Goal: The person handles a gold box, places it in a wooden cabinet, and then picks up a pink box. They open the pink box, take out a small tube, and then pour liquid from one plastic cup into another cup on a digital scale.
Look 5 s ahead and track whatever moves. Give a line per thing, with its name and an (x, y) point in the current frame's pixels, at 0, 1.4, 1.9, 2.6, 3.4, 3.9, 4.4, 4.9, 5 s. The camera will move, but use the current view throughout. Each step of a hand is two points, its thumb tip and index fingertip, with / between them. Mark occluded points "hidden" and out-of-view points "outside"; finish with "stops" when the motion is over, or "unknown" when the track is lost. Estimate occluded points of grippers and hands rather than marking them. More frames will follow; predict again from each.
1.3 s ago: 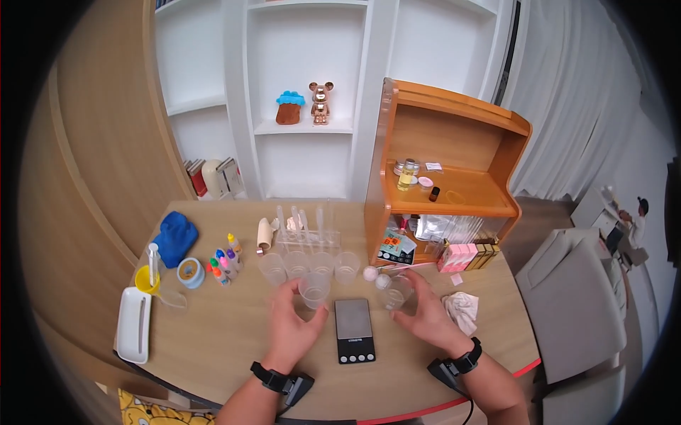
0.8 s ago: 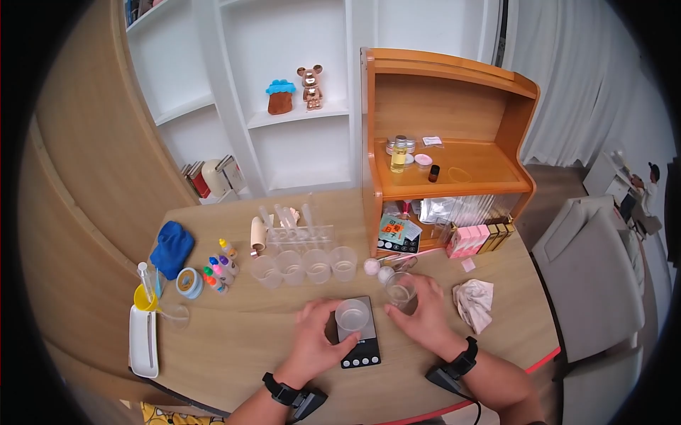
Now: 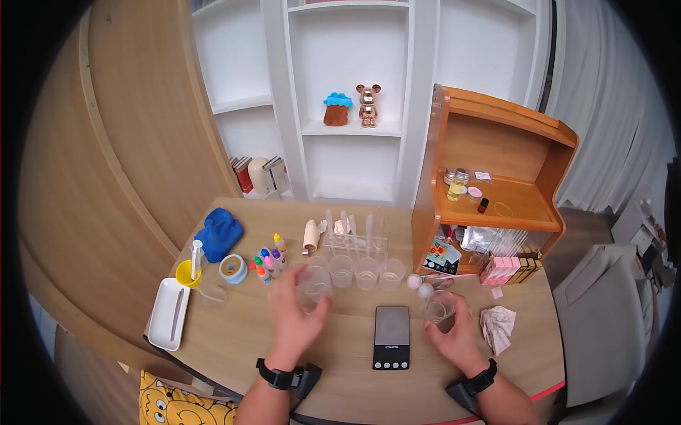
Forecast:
clear plastic cup: (314, 283) (303, 272) stops
clear plastic cup: (318, 266) (386, 322) (396, 325) (376, 313) (273, 295) (278, 291) (282, 288) (287, 284) (287, 284)
clear plastic cup: (342, 271) (342, 271) (342, 271) (342, 271) (342, 271) (342, 271) (342, 271) (334, 279) (339, 288)
left hand: (326, 298)/(306, 270) (382, 332)/(374, 285) (402, 341)/(393, 305) (383, 326)/(370, 295) (281, 301)/(261, 273) (292, 290)/(280, 266) (322, 285)/(309, 259) (342, 293)/(332, 284) (346, 301)/(336, 288)

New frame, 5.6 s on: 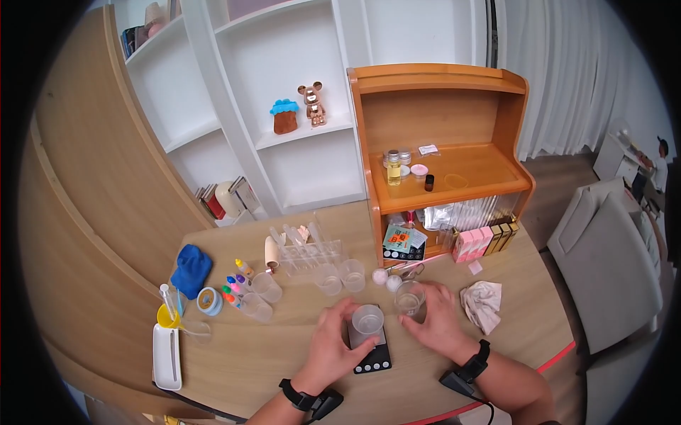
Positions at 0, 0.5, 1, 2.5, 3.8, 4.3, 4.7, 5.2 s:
clear plastic cup: (366, 323) (361, 324) (358, 323) (370, 313) (377, 302) stops
small clear glass beaker: (410, 301) (411, 299) (408, 302) (399, 309) stops
left hand: (375, 339)/(353, 302) (370, 340)/(352, 307) (365, 338)/(352, 310) (365, 330)/(360, 301) (366, 320)/(374, 294) stops
right hand: (403, 320)/(415, 288) (406, 319)/(414, 287) (402, 321)/(410, 289) (396, 329)/(403, 296) stops

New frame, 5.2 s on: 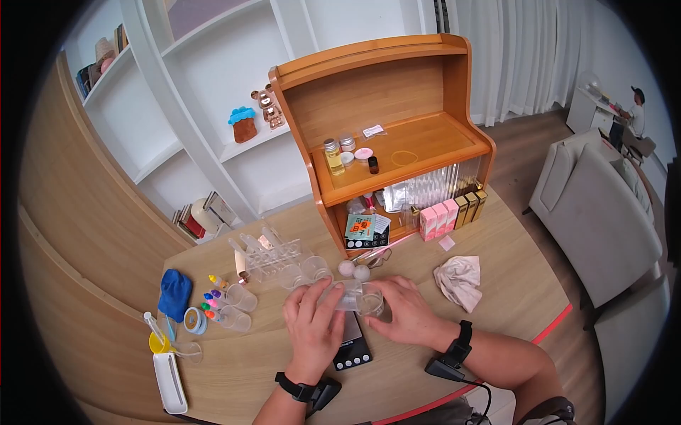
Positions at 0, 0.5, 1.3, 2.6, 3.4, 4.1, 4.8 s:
clear plastic cup: (345, 295) (340, 293) (341, 295) (332, 316) stops
left hand: (337, 315)/(339, 289) (343, 313)/(326, 285) (335, 315)/(338, 289) (347, 330)/(321, 297) (347, 331)/(315, 295) (345, 326)/(320, 298) (346, 326)/(322, 300)

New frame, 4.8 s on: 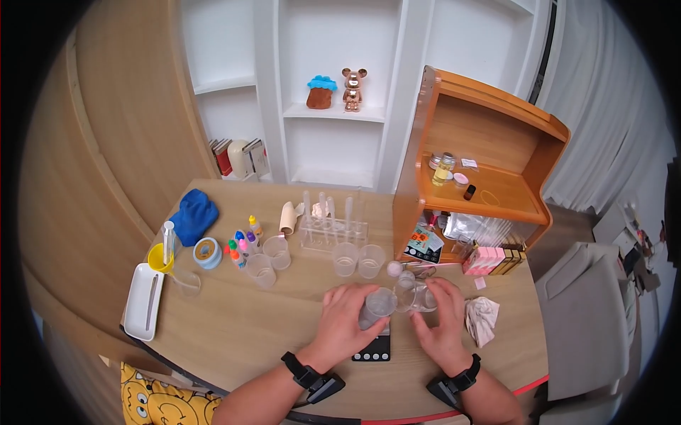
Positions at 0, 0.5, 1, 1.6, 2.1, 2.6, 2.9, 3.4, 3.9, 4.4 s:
clear plastic cup: (378, 306) (378, 305) (379, 305) (379, 305) (379, 305) (320, 271) (306, 270) (307, 262) (306, 256) (305, 251)
left hand: (384, 321)/(377, 288) (384, 321)/(377, 288) (385, 321)/(378, 288) (384, 319)/(378, 288) (385, 320)/(377, 288) (330, 282)/(314, 248) (312, 279)/(298, 252) (313, 274)/(301, 248) (329, 273)/(321, 240) (356, 271)/(335, 235)

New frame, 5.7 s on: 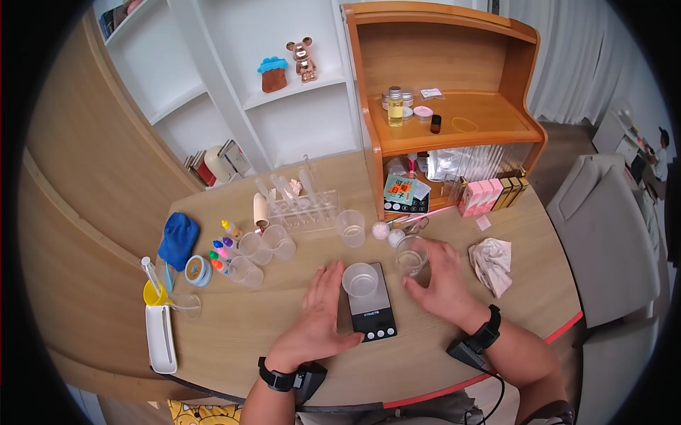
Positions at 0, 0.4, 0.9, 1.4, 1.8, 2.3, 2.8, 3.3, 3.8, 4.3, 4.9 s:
clear plastic cup: (361, 284) (361, 284) (357, 282) (373, 255) (381, 253) (386, 254) (349, 246) (218, 309) (221, 301) stops
small clear glass beaker: (411, 256) (411, 257) (403, 268) stops
left hand: (359, 336)/(338, 264) (359, 336)/(340, 263) (369, 302)/(350, 272) (363, 278)/(361, 241) (360, 273)/(375, 238) (364, 268)/(388, 242) (353, 273)/(334, 227) (235, 318)/(204, 294) (239, 307)/(203, 281) (358, 250)/(333, 220) (358, 248)/(336, 222)
right hand: (408, 281)/(418, 244) (408, 279)/(419, 244) (402, 288)/(410, 257) stops

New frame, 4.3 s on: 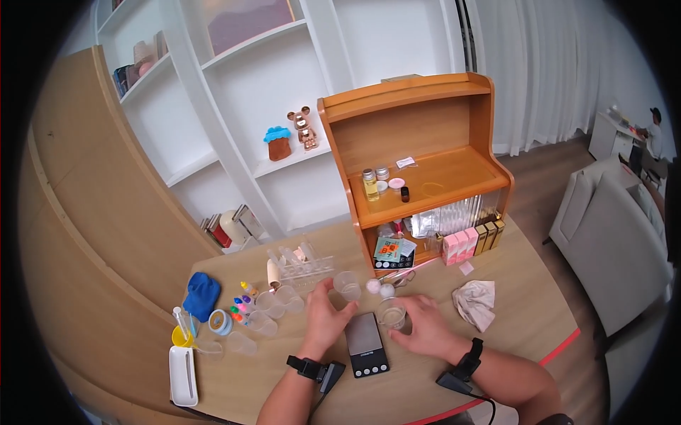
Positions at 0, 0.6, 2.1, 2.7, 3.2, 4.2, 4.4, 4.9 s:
clear plastic cup: (289, 299) (289, 299) (289, 299) (289, 299) (289, 296) (362, 302) (343, 298) (315, 307)
clear plastic cup: (347, 287) (344, 291) (367, 293) (336, 292) (341, 287) stops
small clear glass beaker: (392, 316) (394, 316) (392, 314) (392, 314) (391, 314) (392, 315) (391, 315) (372, 323)
left hand: (354, 303)/(332, 280) (352, 301)/(333, 281) (357, 309)/(370, 290) (344, 306)/(325, 277) (297, 299)/(277, 275) (360, 317)/(357, 287) (347, 313)/(341, 282) (314, 324)/(308, 291)
right hand: (391, 332)/(395, 302) (392, 332)/(394, 302) (392, 331)/(393, 300) (392, 331)/(394, 300) (392, 331)/(393, 301) (392, 331)/(395, 302) (387, 333)/(393, 303) (368, 343)/(375, 301)

